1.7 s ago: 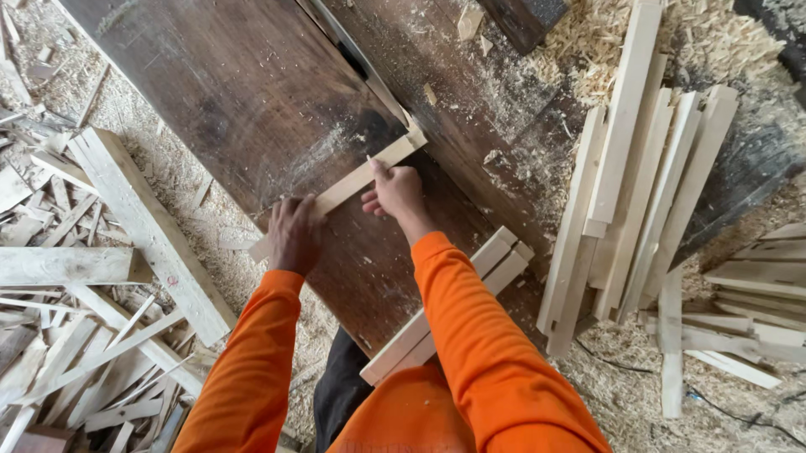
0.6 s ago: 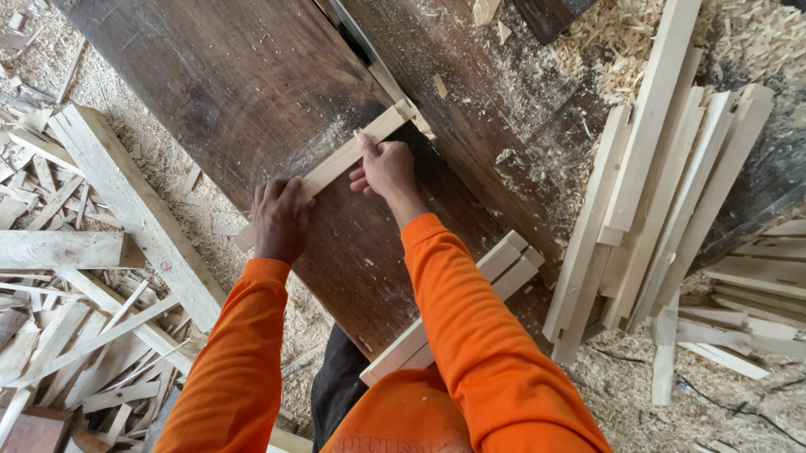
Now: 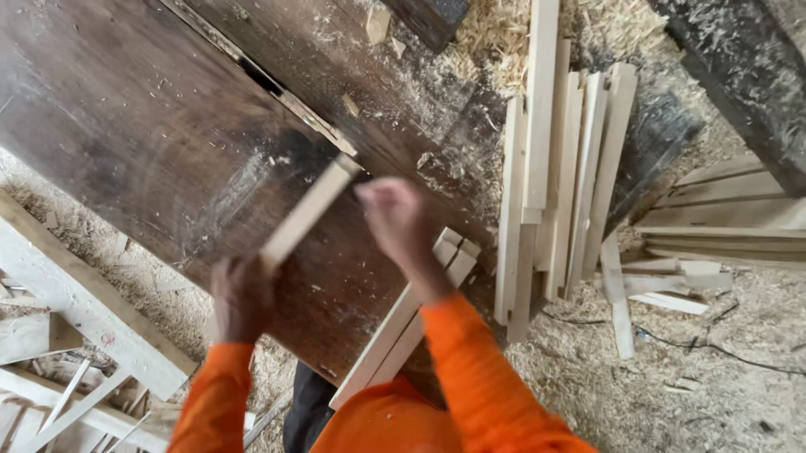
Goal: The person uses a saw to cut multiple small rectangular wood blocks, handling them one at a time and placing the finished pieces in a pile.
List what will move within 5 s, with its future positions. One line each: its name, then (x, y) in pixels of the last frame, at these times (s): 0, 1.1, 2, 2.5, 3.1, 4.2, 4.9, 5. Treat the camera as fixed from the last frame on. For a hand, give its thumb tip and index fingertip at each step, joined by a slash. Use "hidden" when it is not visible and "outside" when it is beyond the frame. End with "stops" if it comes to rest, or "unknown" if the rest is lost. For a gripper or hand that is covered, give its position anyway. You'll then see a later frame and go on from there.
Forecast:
pale wooden stick: (287, 237) (382, 332) stops
pale wooden stick: (510, 211) (356, 242) (263, 206) (262, 206) (259, 199) (378, 320) stops
pale wooden stick: (540, 103) (540, 103) (540, 103) (540, 103) (540, 103) (493, 185) (281, 217) (277, 210)
left hand: (275, 269)/(262, 256) (351, 282)/(327, 272) (249, 239)/(233, 225) (246, 239)/(232, 224) (244, 234)/(229, 222) (388, 316)/(367, 286) (275, 243)/(259, 226) (271, 239)/(254, 223)
right hand: (368, 190)/(371, 198) (404, 254)/(408, 276) (295, 158)/(299, 189) (286, 165)/(294, 194) (279, 158)/(286, 188) (462, 253)/(495, 234) (313, 172)/(314, 199) (308, 166)/(309, 193)

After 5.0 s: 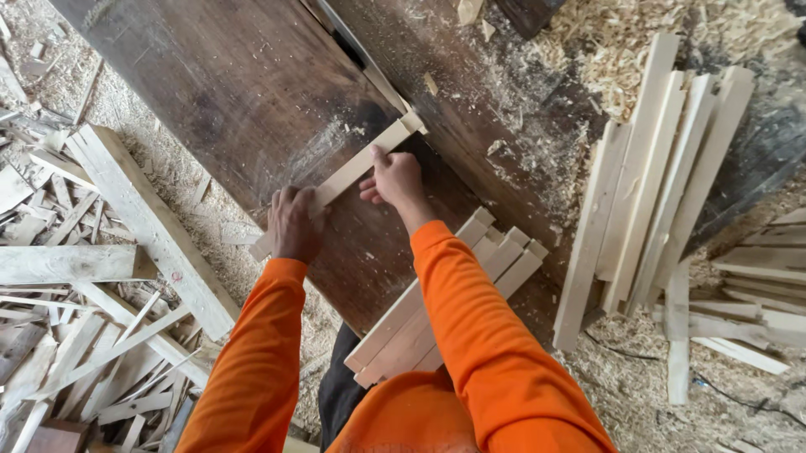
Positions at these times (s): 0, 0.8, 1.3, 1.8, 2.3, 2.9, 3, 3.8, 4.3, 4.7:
pale wooden stick: (336, 185) (328, 177) (323, 173) (422, 278) (417, 292) (411, 309) stops
pale wooden stick: (589, 237) (589, 237) (589, 237) (589, 251) (472, 248) (347, 194) (344, 194) (339, 186) (333, 186) (374, 224)
left hand: (326, 211)/(313, 193) (317, 199)/(305, 182) (314, 199)/(301, 184) (414, 321)/(397, 295) (467, 311)/(449, 282) (338, 218)/(326, 199) (336, 215)/(325, 195) (330, 207)/(319, 188) (325, 208)/(313, 188) (363, 259)/(352, 241)
right hand: (374, 147)/(369, 173) (363, 133)/(361, 163) (353, 132)/(352, 156) (549, 336)/(590, 334) (447, 377)/(448, 370) (379, 165)/(376, 190) (377, 162)/(374, 185) (372, 153)/(368, 177) (365, 151)/(363, 174) (522, 193)/(520, 193)

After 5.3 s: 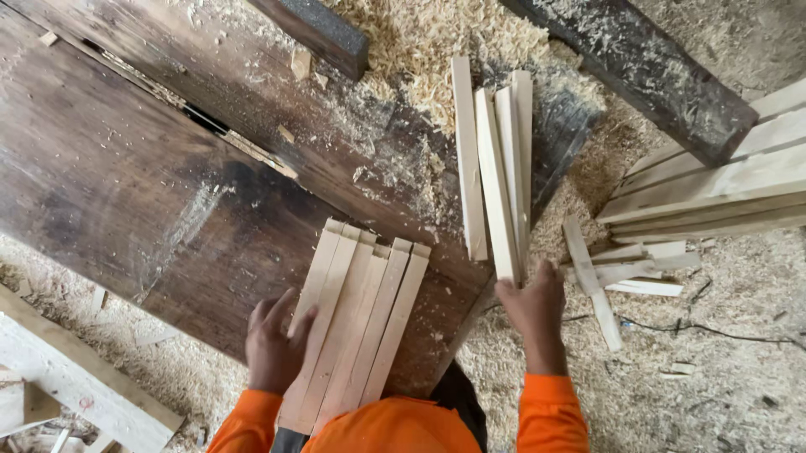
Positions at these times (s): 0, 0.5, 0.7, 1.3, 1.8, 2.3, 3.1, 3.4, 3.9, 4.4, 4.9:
pale wooden stick: (306, 302) (315, 324) stops
pale wooden stick: (495, 185) (454, 262) (430, 264) (270, 269) (231, 252) (226, 243) (224, 240) (220, 240) (339, 303) (343, 348) (343, 348)
pale wooden stick: (511, 176) (474, 245) (470, 252) (469, 198) (469, 198) (469, 198) (469, 198) (469, 198) (470, 204) (347, 219) (241, 240)
left hand: (319, 310)/(300, 291) (474, 294)/(450, 286) (443, 304)/(427, 289) (262, 302)/(250, 287) (230, 261)/(208, 243) (223, 252)/(204, 239) (222, 251)/(203, 240) (219, 251)/(199, 240) (323, 343)/(302, 328) (329, 311)/(295, 274) (215, 292)/(199, 276)
right hand: (500, 280)/(527, 260) (455, 349)/(445, 320) (465, 290)/(454, 295) (318, 252)/(330, 262) (246, 205)/(257, 233) (239, 198)/(251, 224) (232, 193)/(245, 221) (229, 194)/(242, 221) (438, 213)/(472, 196) (304, 247)/(314, 249) (252, 208)/(263, 237)

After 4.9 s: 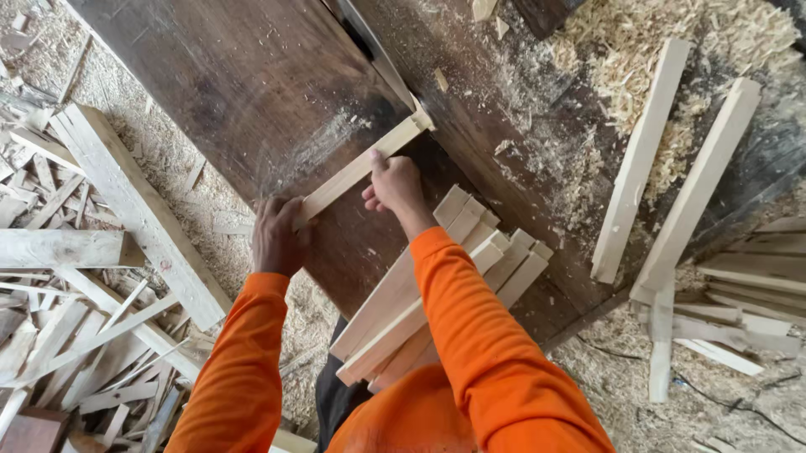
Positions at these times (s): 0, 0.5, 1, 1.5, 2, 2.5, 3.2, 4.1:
pale wooden stick: (346, 179) (342, 173) (339, 171) (339, 164) (338, 162) (375, 258) (451, 308) (451, 308)
pale wooden stick: (641, 161) (641, 161) (641, 161) (641, 161) (641, 161) (621, 176) (414, 241) (343, 171)
left hand: (309, 223)/(300, 202) (306, 213)/(297, 195) (304, 211)/(295, 193) (302, 212)/(294, 193) (303, 210)/(293, 193) (344, 307)/(341, 287) (394, 305)/(376, 268) (316, 206)/(309, 189)
right hand: (373, 153)/(371, 184) (367, 145)/(366, 176) (365, 140)/(362, 172) (362, 142)/(358, 171) (358, 136)/(355, 167) (587, 178)/(604, 182) (396, 272)/(390, 267) (376, 143)/(370, 164)

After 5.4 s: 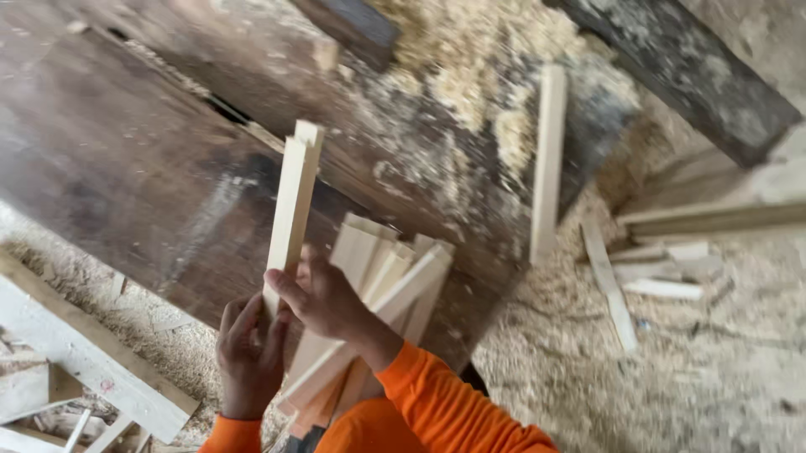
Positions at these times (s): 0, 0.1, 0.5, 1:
pale wooden stick: (371, 325) (371, 325) (340, 305) (352, 284)
pale wooden stick: (288, 226) (361, 237) (610, 185) (590, 193)
left hand: (284, 314)/(274, 297) (343, 339)/(332, 310) (351, 367)/(291, 303) (375, 332)/(306, 295)
right hand: (270, 281)/(281, 270) (334, 275)/(321, 287) (604, 183)/(593, 192) (581, 209)/(570, 212)

